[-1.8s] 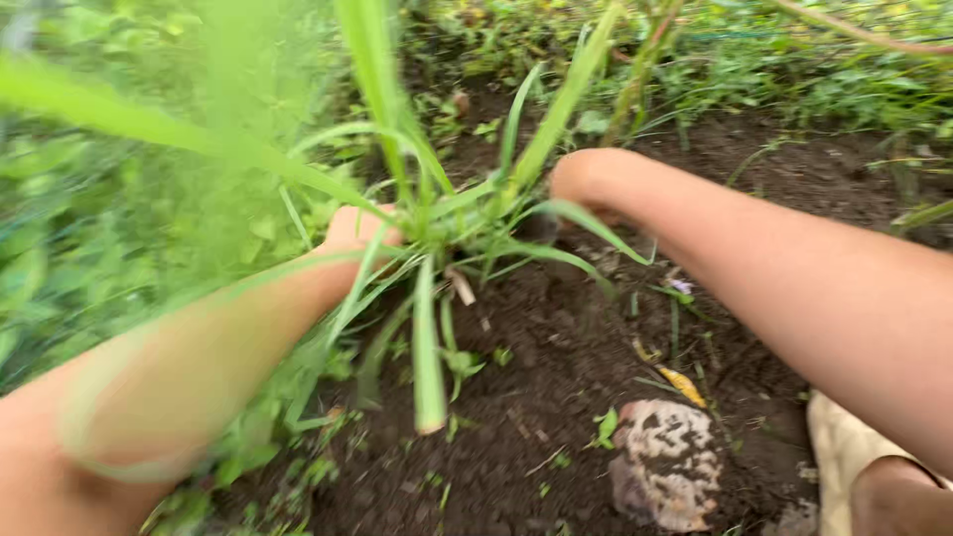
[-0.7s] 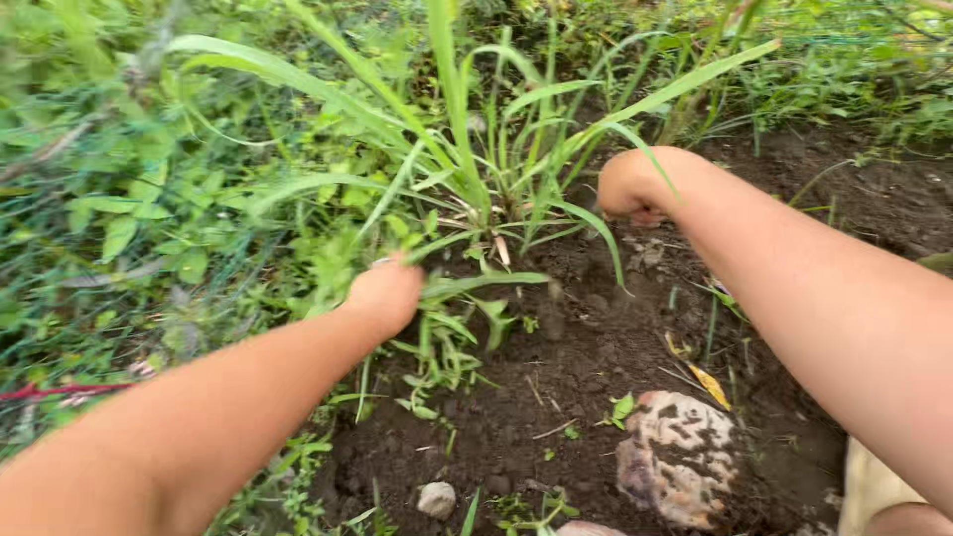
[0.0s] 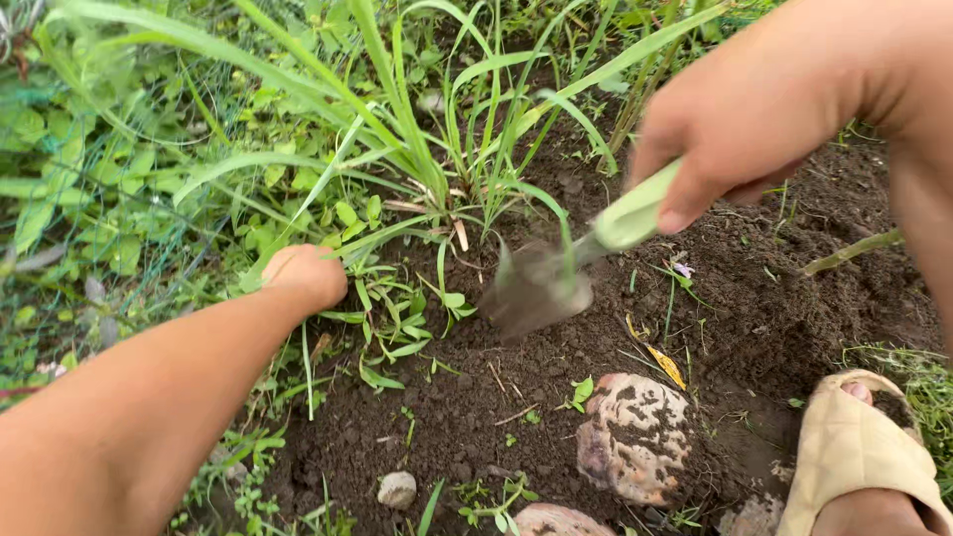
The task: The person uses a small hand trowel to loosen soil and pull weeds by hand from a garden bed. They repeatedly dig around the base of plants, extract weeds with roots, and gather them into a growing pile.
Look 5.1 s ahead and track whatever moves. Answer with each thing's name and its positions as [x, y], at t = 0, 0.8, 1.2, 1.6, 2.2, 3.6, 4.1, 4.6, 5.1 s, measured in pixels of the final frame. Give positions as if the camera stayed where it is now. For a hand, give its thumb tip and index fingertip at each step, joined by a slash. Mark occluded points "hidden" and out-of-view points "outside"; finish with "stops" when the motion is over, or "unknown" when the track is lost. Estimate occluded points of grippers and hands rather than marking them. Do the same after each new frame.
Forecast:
hand trowel with pale green handle: [584, 250] [473, 219] [490, 187] [486, 177] [482, 172] [499, 178] stops
large bunch of leafy weeds with a long grass blade: [350, 290] [316, 386] [377, 297] [360, 212] [353, 212] [436, 316] [335, 230] [431, 356] [340, 219]
left hand: [320, 287]/[315, 286] [319, 384]/[325, 377] [382, 257]/[387, 250] [355, 172]/[352, 160] [332, 183]/[328, 186] [387, 314]/[386, 309] [305, 222]/[298, 218] [390, 332]/[380, 321] [309, 192]/[299, 190]
right hand: [648, 248]/[645, 236] [550, 264]/[521, 224] [549, 238]/[524, 205] [546, 235]/[524, 210] [552, 220]/[530, 207] [570, 215]/[536, 204] stops

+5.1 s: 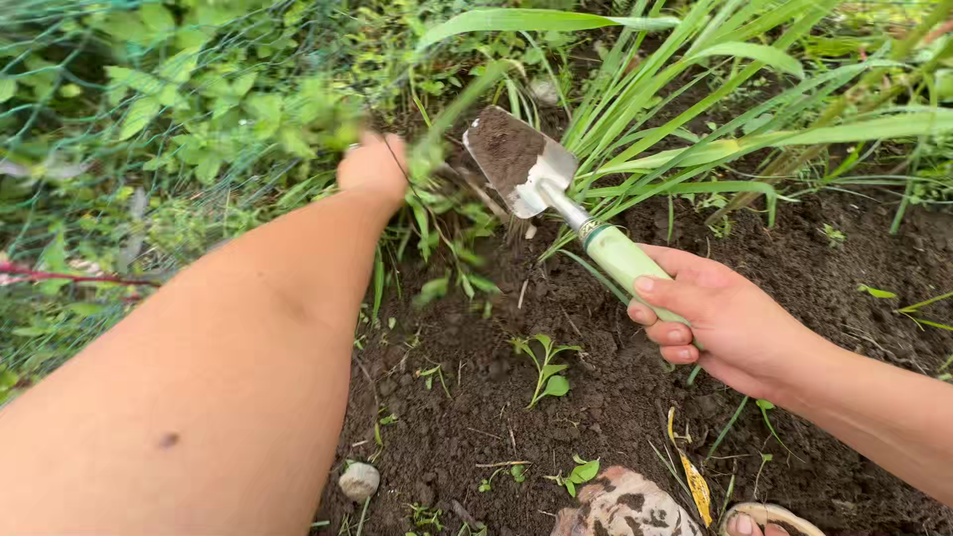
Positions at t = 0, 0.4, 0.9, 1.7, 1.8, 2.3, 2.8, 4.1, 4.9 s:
hand trowel with pale green handle: [570, 210] [572, 212] [573, 210] [559, 206] [546, 207] [442, 289] [419, 335] [411, 279] [418, 261]
large bunch of leafy weeds with a long grass blade: [414, 194] [407, 218] [406, 361] [409, 284] [467, 336] [508, 462] [430, 455] [402, 382] [383, 291]
left hand: [392, 159]/[385, 153] [389, 197]/[383, 199] [368, 350]/[385, 329] [395, 277]/[386, 287] [453, 335]/[443, 341] [482, 464]/[475, 462] [397, 476]/[390, 471] [371, 368]/[367, 371] [349, 264]/[352, 260]
right hand: [640, 281]/[610, 260] [642, 277]/[612, 262] [647, 277]/[621, 268] [632, 266]/[602, 249] [621, 263]/[592, 252] [520, 319]/[512, 317] [497, 351]/[464, 326] [453, 298]/[448, 284] [469, 278]/[473, 272]

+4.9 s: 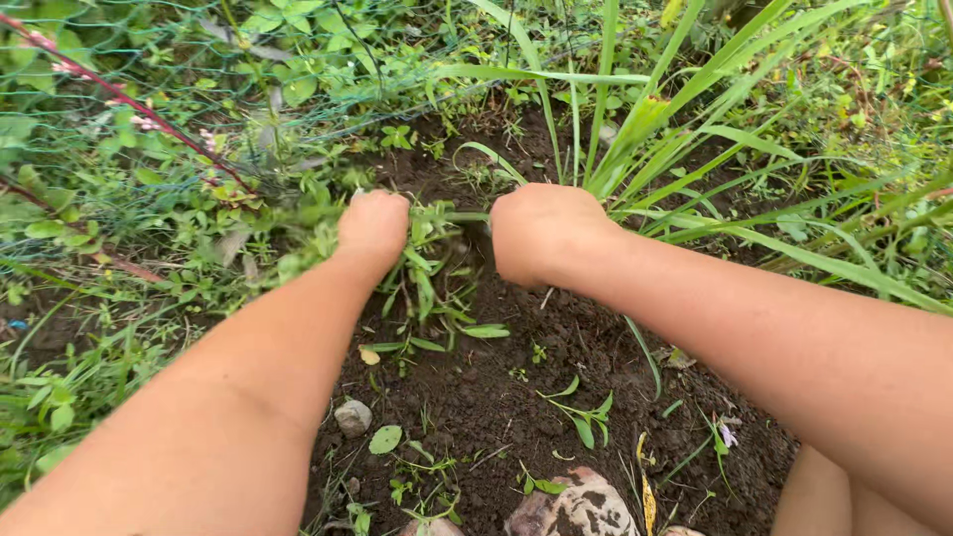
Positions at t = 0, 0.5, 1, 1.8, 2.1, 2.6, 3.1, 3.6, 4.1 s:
hand trowel with pale green handle: [488, 231] [483, 235] [409, 183] [276, 299] [277, 303] [280, 311] [285, 319] [308, 297] [314, 284]
large bunch of leafy weeds with a long grass blade: [410, 253] [402, 243] [437, 344] [479, 396] [488, 388] [455, 415] outside outside outside
left hand: [389, 217]/[391, 215] [371, 203]/[370, 204] [411, 328]/[409, 325] [472, 399]/[446, 367] [473, 399]/[450, 355] [424, 388]/[410, 376] outside outside [419, 521]/[379, 493]
right hand: [530, 258]/[529, 256] [533, 249]/[530, 247] [467, 172]/[443, 146] [301, 263]/[322, 272] [358, 309]/[345, 300] [336, 309]/[337, 292] [352, 319]/[304, 308] [353, 305]/[327, 284] [382, 281]/[323, 270]

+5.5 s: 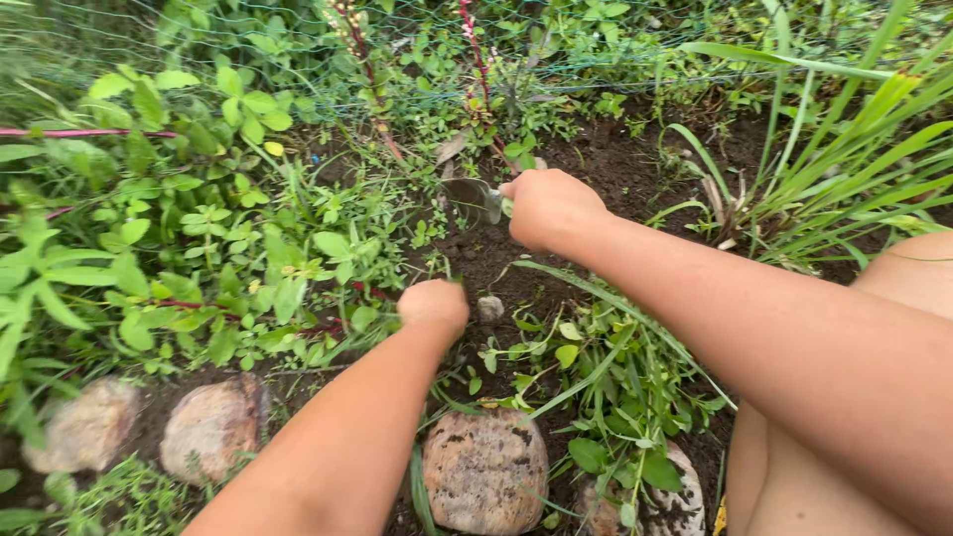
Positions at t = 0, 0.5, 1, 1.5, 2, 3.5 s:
small tuft of grassy weeds: hidden hidden [371, 222] [327, 192] [363, 265] [416, 354]
left hand: [453, 302]/[451, 305] [412, 274]/[399, 260] [383, 276]/[379, 262] [307, 203]/[306, 204] [346, 273]/[344, 273] [387, 341]/[390, 353]
right hand: [532, 223]/[499, 196] [521, 223]/[498, 205] [523, 222]/[497, 201] [516, 211]/[491, 194] [519, 222]/[495, 201] [531, 197]/[499, 174]

